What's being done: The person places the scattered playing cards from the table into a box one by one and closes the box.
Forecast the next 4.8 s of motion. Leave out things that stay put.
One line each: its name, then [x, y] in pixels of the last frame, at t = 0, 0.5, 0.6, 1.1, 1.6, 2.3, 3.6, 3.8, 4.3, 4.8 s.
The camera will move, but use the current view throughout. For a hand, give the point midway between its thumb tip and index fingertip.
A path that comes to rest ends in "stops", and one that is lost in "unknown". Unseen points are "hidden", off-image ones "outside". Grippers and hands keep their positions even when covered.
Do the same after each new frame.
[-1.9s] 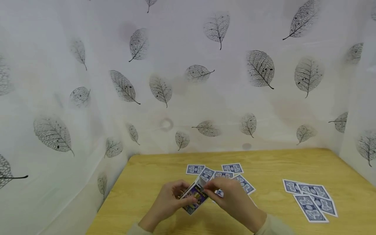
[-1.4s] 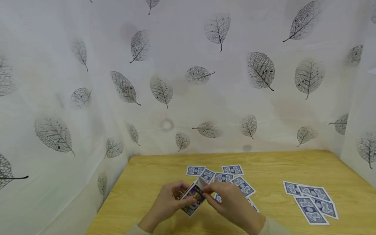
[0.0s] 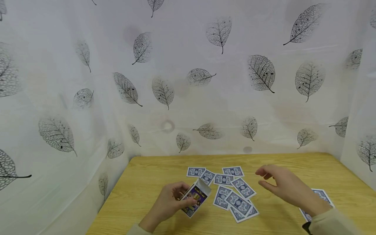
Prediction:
blue-backed playing card: [307, 215] [307, 215] [312, 213] [311, 212] [306, 208] [301, 203] [286, 184] [282, 179] [269, 173] [255, 170]
right hand: [257, 180] [294, 194] [301, 198] [305, 206] [301, 204] [299, 201] [294, 177] [291, 174] [281, 169] [268, 167]

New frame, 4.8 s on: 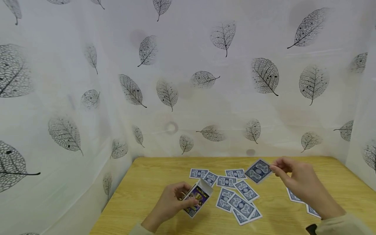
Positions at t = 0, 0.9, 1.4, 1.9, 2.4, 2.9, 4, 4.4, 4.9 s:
blue-backed playing card: [258, 171] [235, 173] [222, 177] [213, 181] [212, 182] [210, 186] [205, 189] stops
right hand: [272, 169] [250, 172] [236, 177] [227, 181] [225, 183] [221, 186] [211, 192] stops

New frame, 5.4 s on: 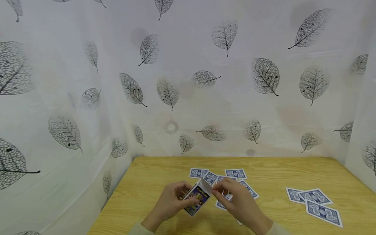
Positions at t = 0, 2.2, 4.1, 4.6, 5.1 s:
blue-backed playing card: [324, 213] hidden [304, 201] stops
blue-backed playing card: [316, 196] [303, 188] [291, 190] stops
right hand: [212, 193] [299, 201] [308, 204] unknown

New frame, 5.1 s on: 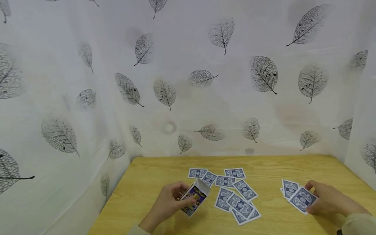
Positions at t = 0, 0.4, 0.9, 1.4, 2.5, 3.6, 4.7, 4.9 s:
blue-backed playing card: [303, 200] [302, 198] [298, 191] [283, 180] [247, 175] [214, 180] [212, 184] [210, 186]
right hand: [307, 202] [305, 193] [305, 183] [292, 174] [255, 169] [223, 175] [220, 181] [219, 182]

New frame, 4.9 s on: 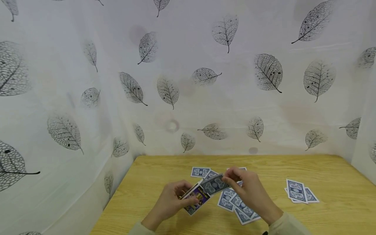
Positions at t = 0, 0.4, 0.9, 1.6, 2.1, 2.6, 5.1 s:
blue-backed playing card: [213, 185] [212, 188] [208, 189] [204, 188] hidden hidden hidden
right hand: [222, 181] [218, 186] [213, 189] [207, 190] [205, 193] [233, 173] [295, 195]

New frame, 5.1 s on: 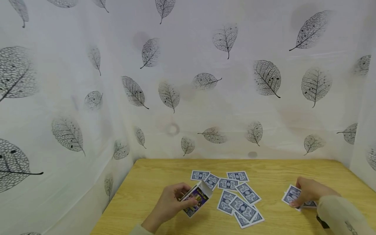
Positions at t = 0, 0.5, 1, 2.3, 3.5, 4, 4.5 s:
blue-backed playing card: [293, 196] hidden hidden [262, 172] [219, 181] [213, 182] [212, 184]

